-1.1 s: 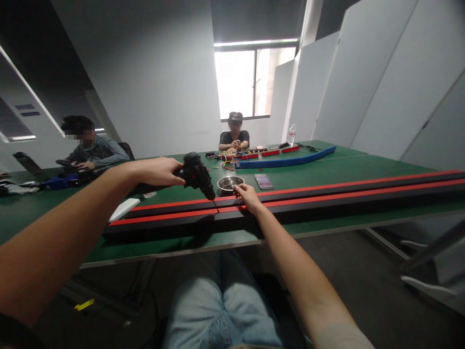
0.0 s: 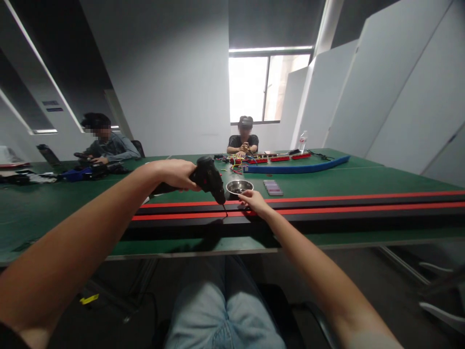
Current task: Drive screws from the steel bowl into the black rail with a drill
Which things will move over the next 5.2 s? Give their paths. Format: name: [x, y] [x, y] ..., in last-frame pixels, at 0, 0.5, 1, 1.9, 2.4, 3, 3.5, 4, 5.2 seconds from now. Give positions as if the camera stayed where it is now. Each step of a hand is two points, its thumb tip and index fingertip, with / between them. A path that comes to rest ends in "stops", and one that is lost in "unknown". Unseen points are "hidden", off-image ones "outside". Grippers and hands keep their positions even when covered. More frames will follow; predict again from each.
black cordless drill: [203, 177] [176, 192] [172, 199] [174, 199] [175, 199] [176, 200] [177, 201] [177, 201] [173, 195]
left hand: [198, 190]/[197, 186] [183, 193]/[182, 196] [178, 199]/[178, 203] [180, 200]/[180, 205] [181, 201]/[181, 205] [180, 202]/[180, 206] [181, 203]/[180, 206] [181, 203]/[180, 207] [177, 201]/[176, 201]
right hand: [236, 195]/[239, 198] [241, 186]/[242, 185] [231, 193]/[231, 189] [233, 187]/[235, 188] [230, 187]/[231, 193] [226, 189]/[229, 195] [225, 187]/[229, 197] [226, 188]/[230, 198] [229, 190]/[230, 194]

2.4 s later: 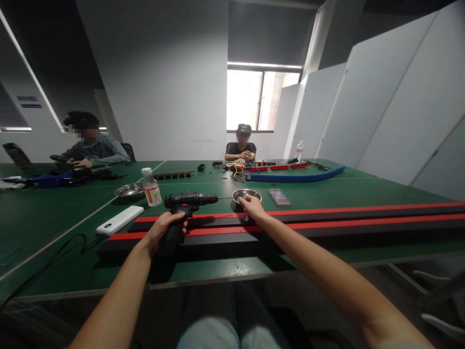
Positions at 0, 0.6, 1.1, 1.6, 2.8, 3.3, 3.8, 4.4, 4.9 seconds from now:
black cordless drill: [179, 212] [181, 214] [182, 215] [182, 216] [178, 208] [128, 200] [158, 187] [175, 185] [180, 193]
long black rail with red stripe: [285, 232] [285, 232] [285, 232] [285, 232] [285, 232] [285, 232] [285, 232] [284, 232] [299, 234]
left hand: [187, 215]/[187, 220] [187, 216]/[186, 220] [188, 218]/[186, 221] [187, 218]/[186, 223] [184, 216]/[181, 215] [125, 212]/[133, 198] [156, 200]/[151, 186] [163, 204]/[159, 189] [180, 212]/[182, 200]
right hand: [239, 198]/[240, 205] [237, 201]/[239, 207] [237, 198]/[240, 210] [236, 199]/[240, 210] [238, 201]/[239, 206] [237, 204]/[237, 209] [236, 206]/[235, 209] [242, 230]/[240, 229] [269, 230]/[267, 233]

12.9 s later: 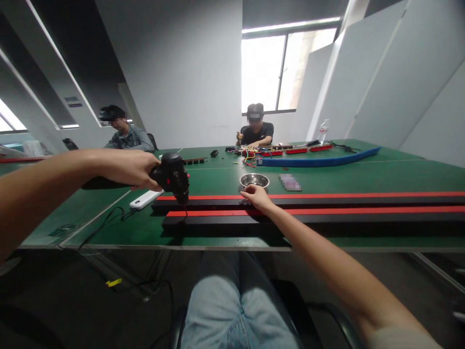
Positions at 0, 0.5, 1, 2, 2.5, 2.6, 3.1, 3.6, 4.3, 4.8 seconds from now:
right hand: [240, 192]/[242, 195] [257, 182]/[258, 182] [249, 190]/[249, 187] [246, 183]/[246, 186] [246, 184]/[249, 192] [246, 184]/[248, 192] [246, 184]/[247, 193] [245, 185]/[248, 194] [244, 185]/[246, 192] [244, 188]/[244, 192]

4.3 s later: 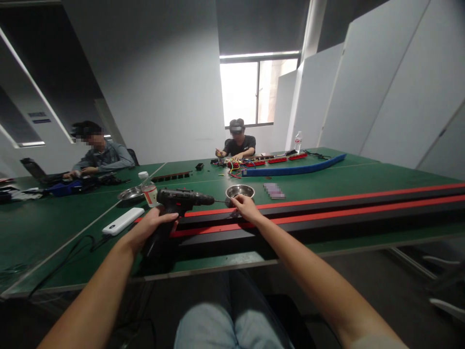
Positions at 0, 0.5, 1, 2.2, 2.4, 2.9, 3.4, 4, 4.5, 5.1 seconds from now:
black cordless drill: [171, 209] [170, 200] [202, 184] [180, 200] [191, 208] [190, 209] [191, 209] [191, 209] [191, 211] [194, 214]
long black rail with red stripe: [307, 224] [307, 224] [307, 224] [301, 225] [288, 226] [281, 228] stops
left hand: [180, 215]/[176, 217] [162, 210]/[165, 199] [195, 198]/[192, 184] [191, 203]/[188, 208] [197, 208]/[197, 216] [196, 211]/[196, 217] [197, 211]/[197, 218] [198, 212]/[197, 217] [198, 212]/[198, 216] [200, 217]/[199, 220]
right hand: [230, 198]/[232, 204] [229, 200]/[231, 204] [233, 200]/[233, 204] [266, 216]/[267, 217] [264, 215]/[265, 217] [243, 194]/[243, 195] [236, 203]/[235, 201] [238, 191]/[237, 192] [240, 192]/[236, 194] [252, 202]/[253, 201]

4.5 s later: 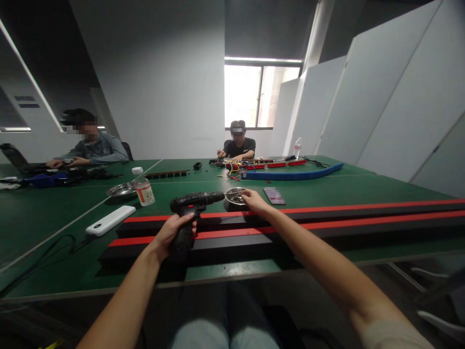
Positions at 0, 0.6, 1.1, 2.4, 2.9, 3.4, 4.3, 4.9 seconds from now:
black cordless drill: [188, 213] [191, 218] [195, 217] [192, 215] [197, 202] [204, 199] [219, 192] [205, 205]
long black rail with red stripe: [283, 237] [283, 237] [283, 237] [283, 237] [283, 237] [283, 237] [272, 236] [246, 241]
left hand: [196, 216]/[195, 220] [198, 221]/[196, 225] [200, 224]/[197, 228] [199, 222]/[194, 221] [202, 212]/[199, 204] unknown
right hand: [241, 196]/[236, 197] [254, 207]/[254, 206] [255, 206]/[254, 207] [254, 204]/[255, 212] [255, 205]/[256, 213] [254, 205]/[255, 214] [307, 217]/[306, 220] [288, 220]/[287, 222]

